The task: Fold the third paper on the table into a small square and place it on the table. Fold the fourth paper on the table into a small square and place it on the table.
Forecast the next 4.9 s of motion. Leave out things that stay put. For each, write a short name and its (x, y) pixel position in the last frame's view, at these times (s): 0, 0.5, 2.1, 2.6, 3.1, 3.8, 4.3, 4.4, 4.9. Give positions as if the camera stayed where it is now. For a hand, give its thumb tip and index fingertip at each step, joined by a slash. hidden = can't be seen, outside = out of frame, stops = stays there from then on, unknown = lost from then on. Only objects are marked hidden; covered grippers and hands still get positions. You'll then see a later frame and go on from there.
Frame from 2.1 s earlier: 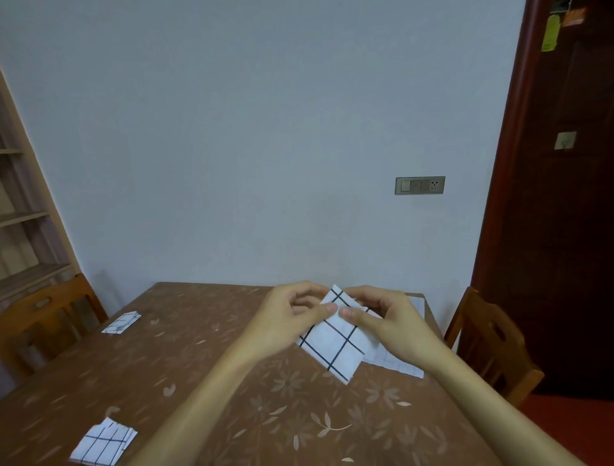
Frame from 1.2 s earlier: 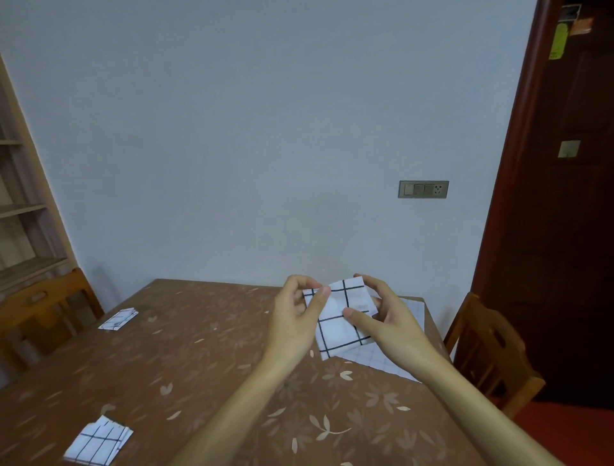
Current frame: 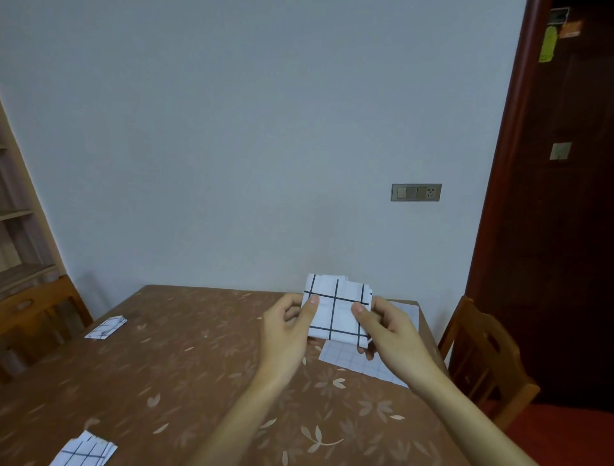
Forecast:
white grid-patterned paper: (337, 310) (331, 380) outside outside stops
left hand: (314, 298)/(316, 309) (306, 368)/(311, 376) outside outside/(424, 464) outside (580, 413)/(581, 407) (505, 350)/(505, 348) (495, 346)/(493, 345) (472, 326)/(465, 330)
right hand: (357, 306)/(357, 323) (349, 368)/(357, 393) outside outside outside outside (536, 331)/(521, 322) (519, 326)/(505, 318) (481, 307)/(466, 303)

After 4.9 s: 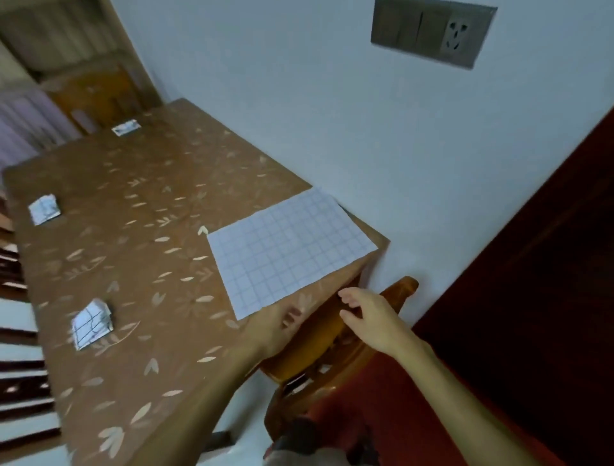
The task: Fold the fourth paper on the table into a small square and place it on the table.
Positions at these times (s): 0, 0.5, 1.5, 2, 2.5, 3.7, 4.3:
white grid-patterned paper: (288, 250) (288, 250) (290, 241) (243, 233) (202, 179) (250, 167) (241, 159)
left hand: (301, 319)/(300, 316) (248, 305)/(247, 309) (239, 301)/(249, 284) (181, 196)/(203, 188) (92, 102)/(115, 79) (143, 67)/(130, 61) (122, 57)/(108, 55)
right hand: (341, 309)/(339, 288) (293, 311)/(287, 298) (268, 267)/(263, 254) (247, 215)/(251, 190) (227, 186)/(229, 182) (270, 47)/(279, 58) (277, 24)/(283, 31)

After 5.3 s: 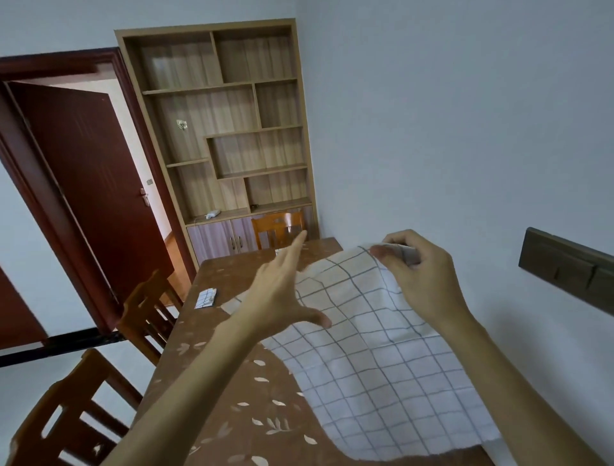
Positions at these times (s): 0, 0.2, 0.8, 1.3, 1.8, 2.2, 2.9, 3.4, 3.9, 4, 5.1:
white grid-patterned paper: (372, 354) (380, 351) (340, 322) (339, 320) (363, 335) (369, 336) (370, 328) (374, 317) (350, 352) (349, 351) (382, 338)
left hand: (336, 322)/(306, 232) (338, 289)/(326, 242) (318, 243)/(335, 244) (323, 242)/(326, 238) (327, 247)/(326, 251) (321, 241)/(333, 246) (323, 237)/(326, 227) (335, 269)/(336, 261) (341, 285)/(340, 288) (335, 291)/(334, 298) (344, 339)/(336, 316)
right hand: (374, 247)/(380, 249) (384, 250)/(390, 252) (362, 291)/(364, 267) (379, 263)/(381, 259) (412, 235)/(433, 276) (410, 246)/(406, 250) (391, 260)/(399, 282) (394, 236)/(406, 225) (350, 231)/(350, 232) (358, 224)/(358, 225) (375, 232)/(372, 231)

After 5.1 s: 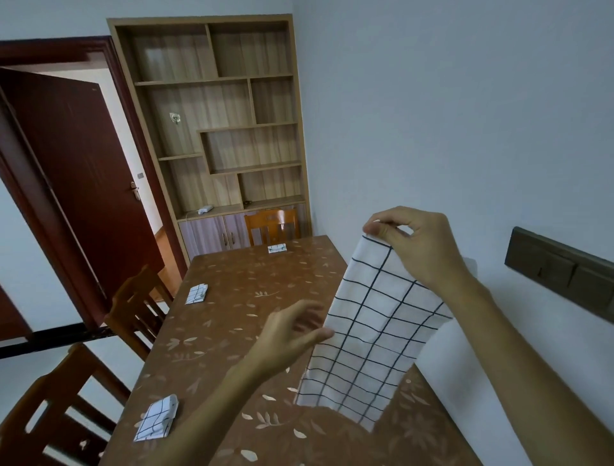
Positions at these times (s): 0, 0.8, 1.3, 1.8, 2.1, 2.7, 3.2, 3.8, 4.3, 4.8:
white grid-patterned paper: (372, 331) hidden hidden (346, 337) (369, 331) (357, 328) (355, 321) (331, 344) (349, 339) (353, 327)
right hand: (368, 227)/(365, 226) (375, 373)/(378, 299) unknown

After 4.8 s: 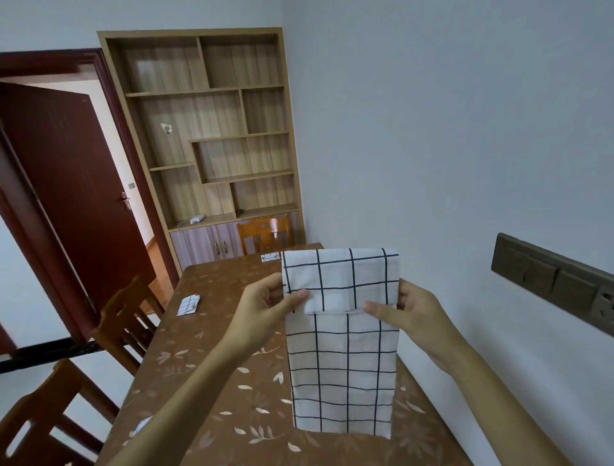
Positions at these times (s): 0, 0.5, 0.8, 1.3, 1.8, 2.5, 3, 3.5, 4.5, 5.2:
white grid-patterned paper: (343, 336) (349, 357) (343, 351) (335, 364) (342, 342) (343, 330) (333, 336) (339, 335) (332, 266) (339, 280)
left hand: (303, 293)/(307, 280) (297, 309)/(306, 295) (290, 297)/(301, 293) (286, 281)/(295, 297) (326, 320)/(316, 289) (310, 313)/(294, 276) (296, 298)/(301, 280) (279, 284)/(298, 295) (322, 302)/(312, 276) (325, 295)/(324, 279)
right hand: (366, 305)/(366, 288) (388, 308)/(373, 298) (392, 306)/(374, 301) (375, 296)/(365, 302) (350, 313)/(340, 284) (362, 303)/(359, 290) (371, 294)/(361, 285) (391, 280)/(372, 288) (362, 289)/(365, 275) (348, 302)/(361, 295)

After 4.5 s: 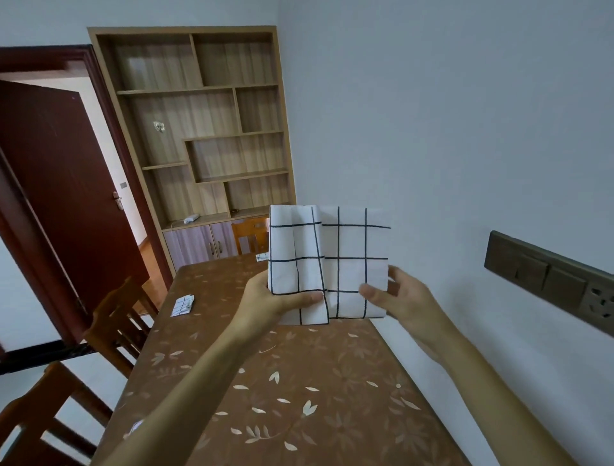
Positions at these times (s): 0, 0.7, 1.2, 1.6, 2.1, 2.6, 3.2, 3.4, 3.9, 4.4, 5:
white grid-patterned paper: (328, 264) (335, 277) (325, 300) (323, 289) (318, 292) (318, 322) (325, 336) (322, 332) (325, 355) (311, 406) outside
left hand: (319, 300)/(308, 275) (321, 293)/(320, 277) (322, 280)/(325, 274) (308, 241)/(320, 250) (321, 282)/(321, 274) (307, 284)/(311, 288) (321, 343)/(321, 318) (308, 336)/(315, 319) (295, 337)/(309, 339) (296, 383)/(298, 370) outside
right hand: (359, 286)/(361, 273) (344, 299)/(357, 293) (343, 300)/(341, 272) (322, 324)/(317, 300) (347, 302)/(344, 306) (337, 342)/(333, 349) (340, 331)/(333, 320) (346, 333)/(335, 315) (344, 340)/(340, 345) (319, 381)/(322, 362) outside

